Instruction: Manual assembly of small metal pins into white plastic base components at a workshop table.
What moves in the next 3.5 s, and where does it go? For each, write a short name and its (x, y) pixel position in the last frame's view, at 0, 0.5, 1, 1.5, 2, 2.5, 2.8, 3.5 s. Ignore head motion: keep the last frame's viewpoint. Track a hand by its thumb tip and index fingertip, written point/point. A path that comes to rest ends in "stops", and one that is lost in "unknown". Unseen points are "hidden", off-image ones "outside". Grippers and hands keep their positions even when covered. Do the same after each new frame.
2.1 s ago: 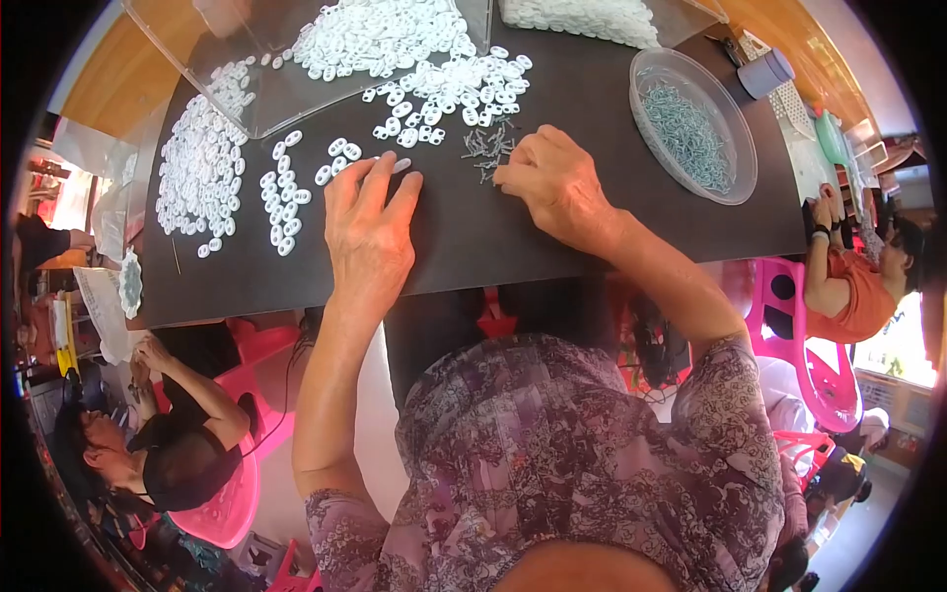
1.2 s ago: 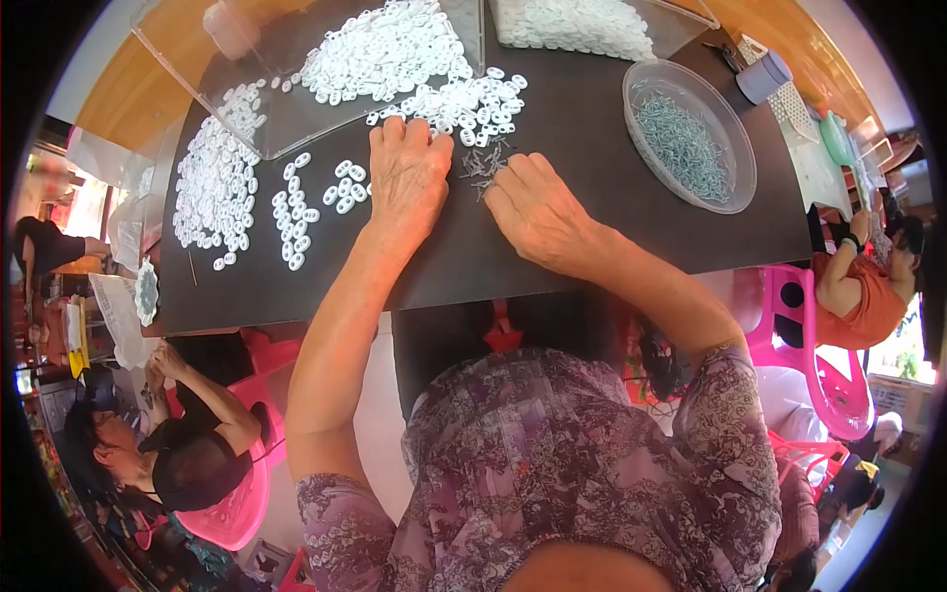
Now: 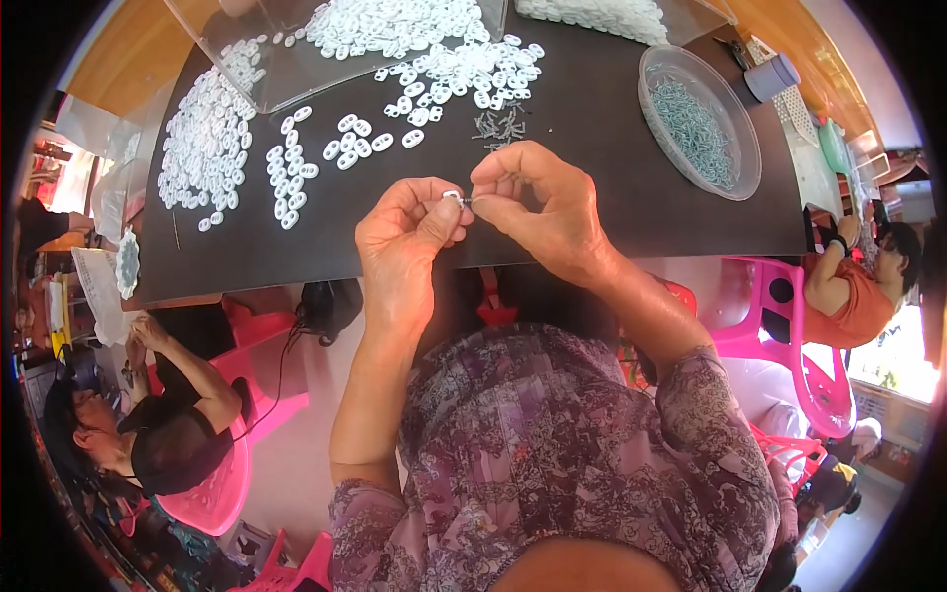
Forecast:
small white plastic base: (453, 197) (449, 207) (444, 212) (441, 218) (439, 218) (437, 224) (425, 214) (423, 219)
small metal pin: (469, 200) (462, 211) (458, 216) (454, 220) (450, 219) hidden hidden hidden
left hand: (455, 198)/(459, 194) (456, 207)/(457, 205) (449, 210)/(451, 209) (447, 218)/(448, 219) (442, 221)/(445, 216) (439, 225)/(441, 223) (428, 216)/(431, 213) (424, 221)/(428, 218)
right hand: (483, 200)/(483, 179) (473, 213)/(474, 193) (474, 210)/(471, 192) (465, 222)/(462, 200) (462, 212)/(459, 203) (455, 220)/(462, 222) (443, 211)/(447, 213) (446, 214)/(448, 213)

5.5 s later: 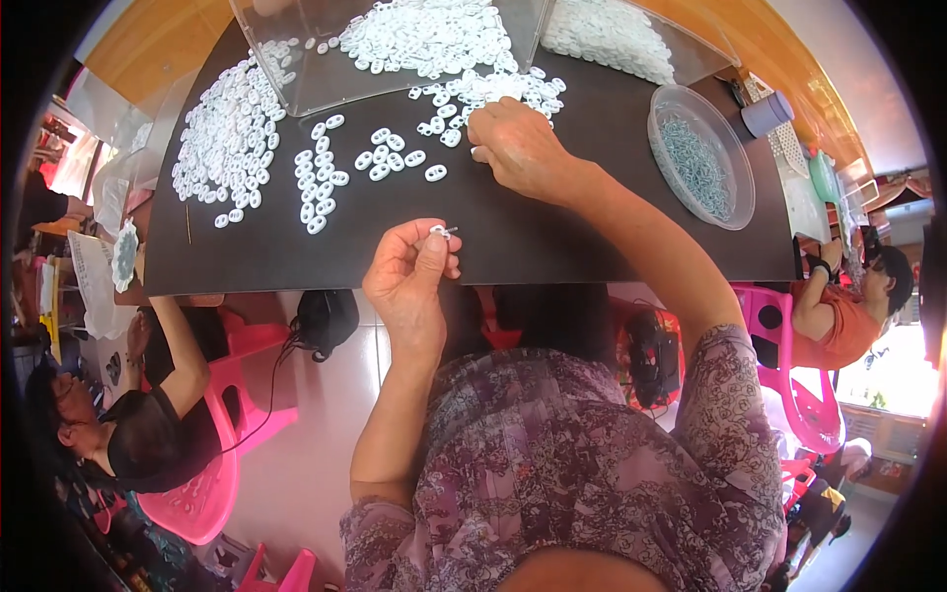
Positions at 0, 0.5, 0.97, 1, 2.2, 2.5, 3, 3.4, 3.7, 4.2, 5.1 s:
small white plastic base: hidden (437, 226) hidden hidden (461, 236) (461, 237) (469, 236) (478, 236) (485, 240) (487, 245) (487, 254)
small metal pin: hidden (451, 225) hidden hidden (470, 232) hidden hidden hidden hidden hidden hidden
white oval two-hole cover: hidden hidden (432, 174) (432, 174) (476, 216) (470, 224) (472, 228) (480, 227) (485, 229) (486, 234) (485, 245)
right hand: (479, 149)/(483, 140) (478, 152)/(487, 145) (445, 168)/(442, 158) (445, 170)/(442, 159) (490, 219)/(480, 205) (484, 226)/(477, 217) (489, 233)/(484, 224) (492, 246)/(487, 220) (497, 247)/(494, 220) (492, 255)/(492, 221) (490, 253)/(494, 222)

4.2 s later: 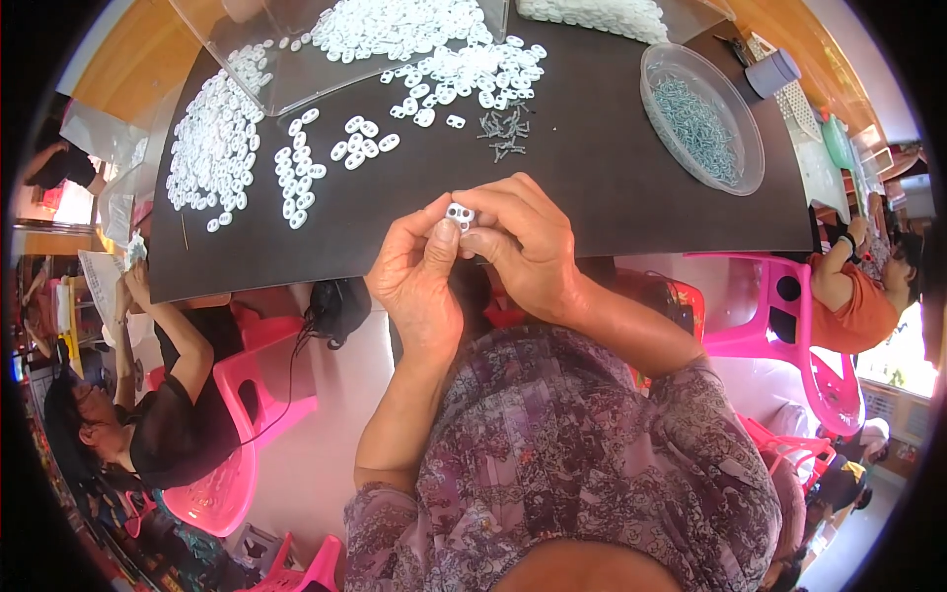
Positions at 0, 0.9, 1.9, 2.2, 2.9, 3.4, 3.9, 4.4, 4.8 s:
small white plastic base: (462, 225) (461, 235) (453, 233) (452, 234) (451, 249) (532, 127) hidden hidden hidden
white oval two-hole cover: (460, 213) (458, 225) (451, 223) (452, 226) (451, 243) (533, 124) hidden hidden hidden
small white plastic base: (456, 121) (456, 121) (456, 121) (456, 121) (456, 121) (456, 121) (456, 121) (453, 138) (451, 153)
left hand: (451, 224)/(446, 201) (442, 235)/(438, 215) (430, 233)/(431, 217) (430, 234)/(432, 214) (434, 249)/(438, 236) (429, 224)/(421, 196) (432, 160)/(435, 143) (448, 137)/(451, 139) (440, 136)/(453, 127)
right hand: (469, 234)/(464, 199) (464, 233)/(463, 201) (449, 242)/(456, 199) (450, 241)/(460, 211) (446, 250)/(453, 228) (543, 127)/(547, 114) outside (595, 523)/(531, 516) (570, 200)/(545, 194)

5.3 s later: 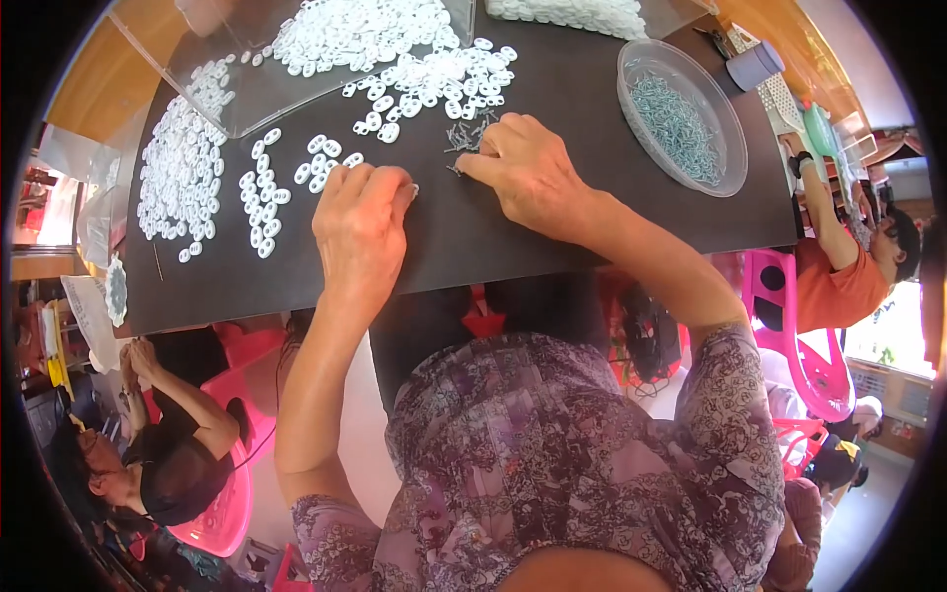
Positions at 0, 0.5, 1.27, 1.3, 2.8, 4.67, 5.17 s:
small white plastic base: (414, 189) (409, 231) (403, 225) (404, 228) (403, 234) (364, 237) (378, 237)
small metal pin: hidden hidden (419, 228) (420, 229) hidden (381, 228) (396, 232)
white oval two-hole cover: (352, 160) (352, 160) (352, 160) (352, 160) (352, 160) (394, 182) (414, 222)
left hand: (403, 190)/(402, 188) (403, 227)/(397, 227) (401, 224)/(404, 216) (401, 227)/(404, 218) (408, 237)/(407, 237) (369, 236)/(369, 227) (378, 239)/(376, 224)
right hand: (493, 171)/(473, 168) (481, 169)/(478, 170) (437, 225)/(438, 212) (436, 228)/(436, 215) (422, 230)/(421, 216) (400, 176)/(390, 167) (426, 216)/(410, 214)

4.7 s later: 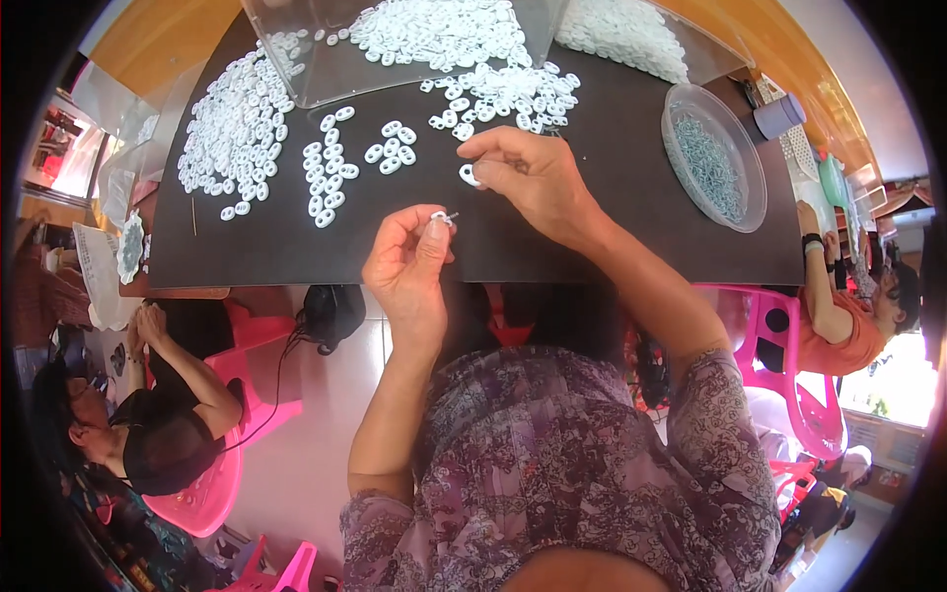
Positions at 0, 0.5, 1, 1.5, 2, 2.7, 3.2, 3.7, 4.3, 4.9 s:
small white plastic base: (440, 218) (457, 217) (464, 224) (464, 225) (474, 230) (489, 242) (501, 240) (502, 241) (496, 257) (491, 262)
small metal pin: (453, 215) (472, 218) (477, 224) (476, 228) hidden hidden hidden hidden hidden hidden
white oval two-hole cover: (471, 175) (493, 212) (495, 216) (487, 217) (484, 222) (490, 232) (504, 231) (509, 234) (497, 245) (494, 255)
left hand: (441, 220)/(440, 212) (456, 222)/(452, 208) (466, 230)/(463, 215) (467, 232)/(464, 218) (479, 233)/(472, 216) (484, 237)/(478, 211) (488, 234)/(488, 215) (492, 243)/(486, 219) (487, 253)/(474, 228) (478, 264)/(472, 242)
right hand: (476, 171)/(466, 161) (501, 208)/(484, 206) (499, 212)/(485, 202) (496, 214)/(483, 202) (497, 223)/(497, 214) (500, 250)/(495, 223) (510, 246)/(509, 219) (510, 248)/(516, 221) (507, 248)/(506, 233) (492, 272)/(500, 241)

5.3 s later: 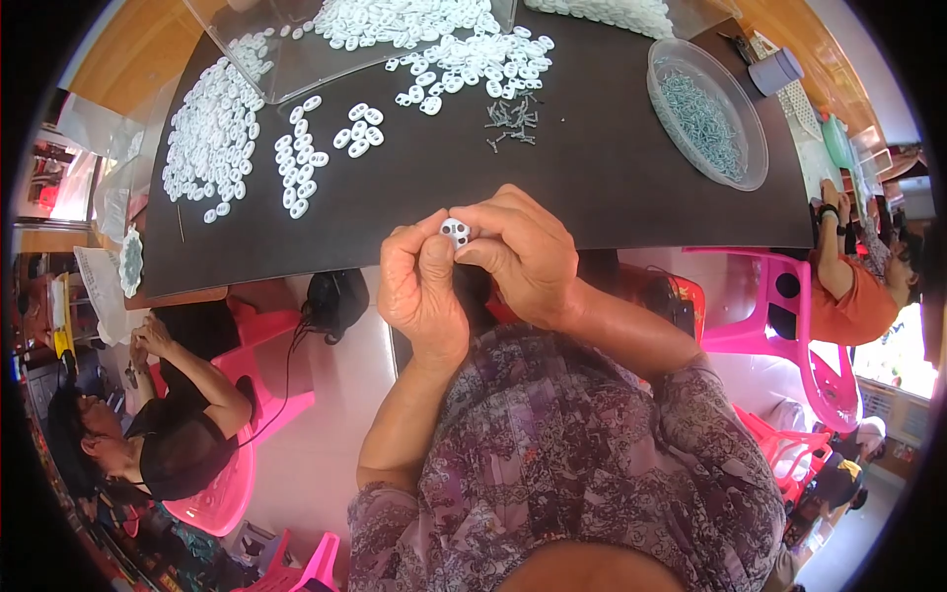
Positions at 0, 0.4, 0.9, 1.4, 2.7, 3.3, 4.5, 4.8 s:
left hand: (443, 239)/(437, 220) (441, 241)/(439, 222) (443, 248)/(442, 224) (444, 237)/(444, 222) (468, 148)/(473, 140) (435, 156)/(445, 142) (388, 108)/(398, 99) (385, 124)/(394, 112)
right hand: (460, 246)/(460, 212) (462, 251)/(467, 222) (460, 250)/(465, 222) (462, 240)/(465, 218) outside (513, 125)/(507, 121) (503, 138)/(503, 128) (496, 155)/(500, 141)

